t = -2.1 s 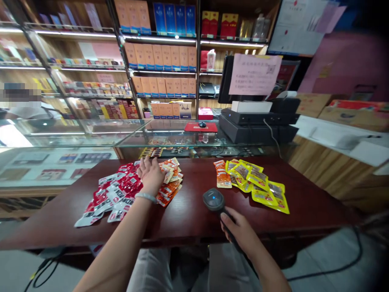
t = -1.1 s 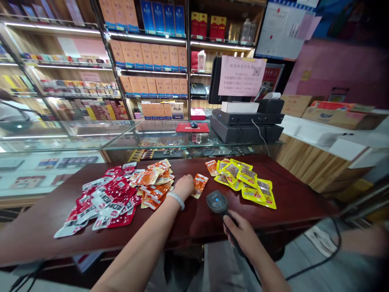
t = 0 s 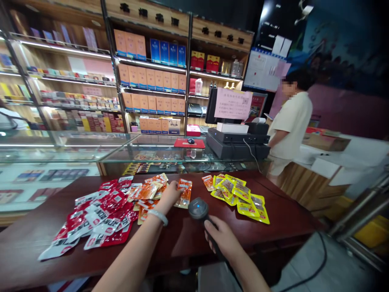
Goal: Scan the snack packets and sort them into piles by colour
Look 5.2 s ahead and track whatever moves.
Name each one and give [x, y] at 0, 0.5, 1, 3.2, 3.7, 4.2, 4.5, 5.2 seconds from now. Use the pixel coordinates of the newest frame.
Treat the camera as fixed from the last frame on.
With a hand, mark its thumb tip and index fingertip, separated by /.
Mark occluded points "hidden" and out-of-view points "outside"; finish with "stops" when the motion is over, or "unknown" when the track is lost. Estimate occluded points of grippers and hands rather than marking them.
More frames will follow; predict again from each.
black barcode scanner: [204, 217] [182, 214] [199, 210] [192, 212] [224, 213] [236, 214] [229, 201] [220, 201]
orange snack packet: [184, 193] [154, 186] [165, 178] hidden hidden hidden hidden hidden
yellow snack packet: [218, 181] [218, 181] [218, 181] [218, 181] [218, 181] [220, 181] [202, 182] [188, 186]
left hand: [182, 189]/[179, 188] [153, 183]/[149, 181] [169, 178]/[164, 171] [141, 187]/[132, 182] [217, 184]/[213, 184] [217, 187]/[215, 186] [196, 184]/[194, 186] [183, 185]/[181, 182]
right hand: [204, 220]/[201, 223] [181, 216]/[181, 220] [200, 215]/[198, 216] [192, 217]/[190, 221] [225, 215]/[221, 217] [237, 218]/[233, 219] [230, 202]/[229, 211] [222, 202]/[220, 210]

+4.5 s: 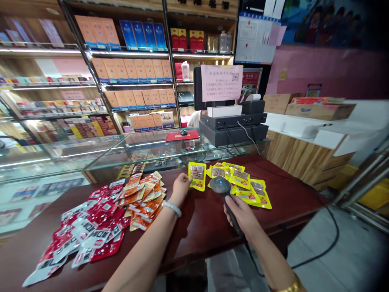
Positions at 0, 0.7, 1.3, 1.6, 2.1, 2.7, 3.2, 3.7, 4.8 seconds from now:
black barcode scanner: [224, 194] [215, 195] [232, 200] [234, 200] [210, 199] [229, 209] [233, 213] [234, 208] [211, 197]
yellow snack packet: [196, 176] [181, 182] [179, 182] [179, 182] [179, 182] [192, 178] [185, 172] stops
yellow snack packet: hidden [217, 172] [221, 171] [210, 171] [191, 193] [169, 198] [179, 197] stops
yellow snack packet: hidden hidden hidden hidden [217, 186] [217, 186] [217, 186] [218, 184] [184, 190]
left hand: [191, 179]/[188, 181] [177, 182]/[174, 179] [214, 174]/[211, 174] [200, 169]/[200, 169] [180, 183]/[180, 184] [196, 181]/[191, 172] [197, 195]/[190, 182] [218, 193]/[219, 178] [179, 192]/[184, 191]
right hand: [225, 196]/[225, 204] [216, 196]/[216, 204] [233, 202]/[232, 210] [236, 202]/[236, 212] [211, 200]/[212, 210] [229, 213]/[228, 217] [236, 218]/[233, 219] [236, 213]/[233, 217] [216, 197]/[211, 205]

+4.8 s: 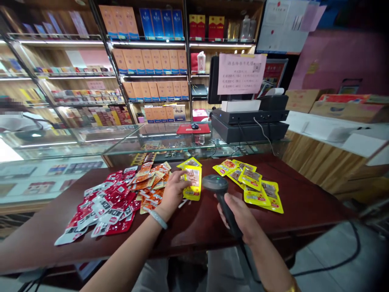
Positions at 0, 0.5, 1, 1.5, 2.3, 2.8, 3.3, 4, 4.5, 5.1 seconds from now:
black barcode scanner: [219, 192] [235, 198] [235, 199] [226, 200] [224, 209] [263, 218] [266, 223] [231, 210] [236, 210] [276, 219]
yellow snack packet: [192, 182] [177, 173] stops
yellow snack packet: [226, 167] [226, 167] [227, 166] [221, 170] [207, 176] stops
yellow snack packet: [250, 178] [250, 178] [250, 178] [250, 178] [250, 178] [250, 178] [247, 175] [201, 189] [190, 168] [190, 168]
yellow snack packet: [257, 196] [257, 196] [257, 196] [257, 196] [257, 196] [257, 196] [257, 196] [257, 196] [257, 196] [252, 186]
left hand: [186, 184]/[191, 184] [197, 167]/[201, 164] [220, 172]/[219, 169] unknown
right hand: [224, 193]/[218, 200] [239, 198]/[236, 210] [240, 201]/[235, 211] [228, 204]/[228, 216] [227, 214]/[225, 223] [267, 224]/[257, 226] [272, 229]/[260, 227] [234, 215]/[232, 227] [240, 215]/[235, 222] [280, 225]/[272, 234]

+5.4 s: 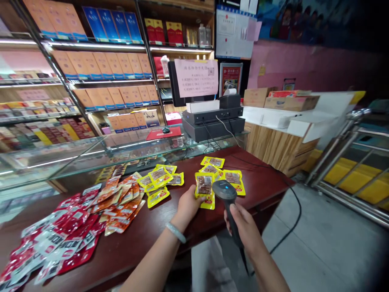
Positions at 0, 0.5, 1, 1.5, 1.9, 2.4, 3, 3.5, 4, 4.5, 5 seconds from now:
black barcode scanner: [227, 199] [205, 204] [219, 203] [252, 203] [245, 203] [218, 201] [208, 199] [235, 199] [233, 199] [228, 194] [213, 188]
yellow snack packet: [205, 190] [170, 192] [157, 194] [158, 192] [158, 192] [158, 192] [158, 192] [158, 192] [158, 192] [158, 192] hidden
yellow snack packet: [234, 181] [234, 181] [234, 181] [235, 178] [221, 187] [193, 192] [153, 183] stops
yellow snack packet: [211, 171] [211, 171] [211, 171] [211, 171] [211, 171] [211, 171] [211, 171] [214, 173] [208, 185] [207, 185] [175, 172]
left hand: [203, 199]/[200, 193] [170, 200]/[164, 196] [188, 193]/[184, 182] [231, 182]/[222, 178] [214, 191]/[214, 192] [184, 200]/[181, 205] [160, 186]/[154, 182] [221, 183]/[222, 172] [206, 185]/[197, 179] [202, 185]/[198, 182] [171, 175]/[167, 168]
right hand: [231, 204]/[228, 216] [208, 208]/[207, 217] [221, 207]/[218, 213] [255, 207]/[250, 217] [248, 207]/[243, 216] [222, 203]/[221, 216] [211, 201]/[210, 212] [237, 201]/[234, 211] [235, 202]/[232, 209] [231, 194]/[230, 206] [215, 189]/[215, 199]

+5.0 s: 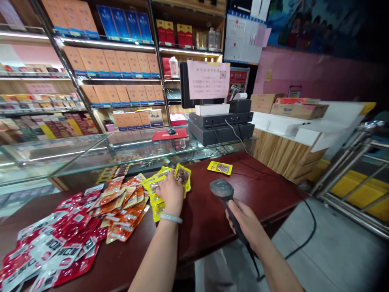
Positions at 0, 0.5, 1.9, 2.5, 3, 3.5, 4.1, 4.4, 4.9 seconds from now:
black barcode scanner: [226, 198] [236, 195] [218, 214] [168, 218] [182, 213] [210, 210] [217, 209] [223, 200] [236, 186]
yellow snack packet: [182, 177] [181, 183] [181, 183] [181, 183] [181, 183] [181, 183] [184, 183] [196, 181] [208, 177]
yellow snack packet: [220, 168] [220, 168] [189, 199] [148, 208] [158, 204] [149, 195] [144, 200] stops
left hand: [179, 179]/[174, 172] [217, 170]/[214, 159] [184, 204]/[176, 201] [143, 216]/[133, 218] [148, 211]/[142, 212] [144, 202]/[137, 192] [189, 187]/[177, 179] [191, 189]/[187, 181] [206, 185]/[201, 180]
right hand: [229, 199]/[227, 210] [239, 197]/[236, 207] [223, 218]/[220, 231] [170, 223]/[174, 234] [184, 217]/[185, 225] [213, 214]/[210, 222] [221, 213]/[216, 215] [228, 200]/[224, 209] [240, 185]/[236, 195]

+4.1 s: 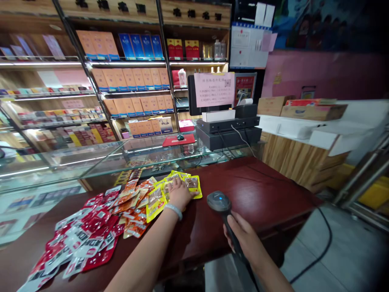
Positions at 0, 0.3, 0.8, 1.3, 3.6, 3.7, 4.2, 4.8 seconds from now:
black barcode scanner: [223, 210] [229, 202] [241, 188] [239, 192] [170, 185] [171, 184] [177, 186] [182, 181]
yellow snack packet: [193, 186] [204, 184] [215, 181] [229, 180] stops
yellow snack packet: [156, 201] [156, 201] [156, 201] [156, 201] [156, 201] [156, 201] [156, 201] [156, 190]
left hand: [197, 190]/[185, 182] [199, 192]/[195, 184] [213, 188]/[208, 183] [219, 184]/[213, 174] [157, 204]/[154, 213] [159, 211]/[158, 218] [152, 209]/[154, 208] [157, 201]/[156, 202]
right hand: [227, 214]/[223, 217] [234, 202]/[230, 211] [245, 188]/[242, 198] [240, 189]/[241, 202] [170, 181]/[171, 194] [171, 180]/[173, 193] [177, 181]/[179, 196] [182, 178]/[183, 193]

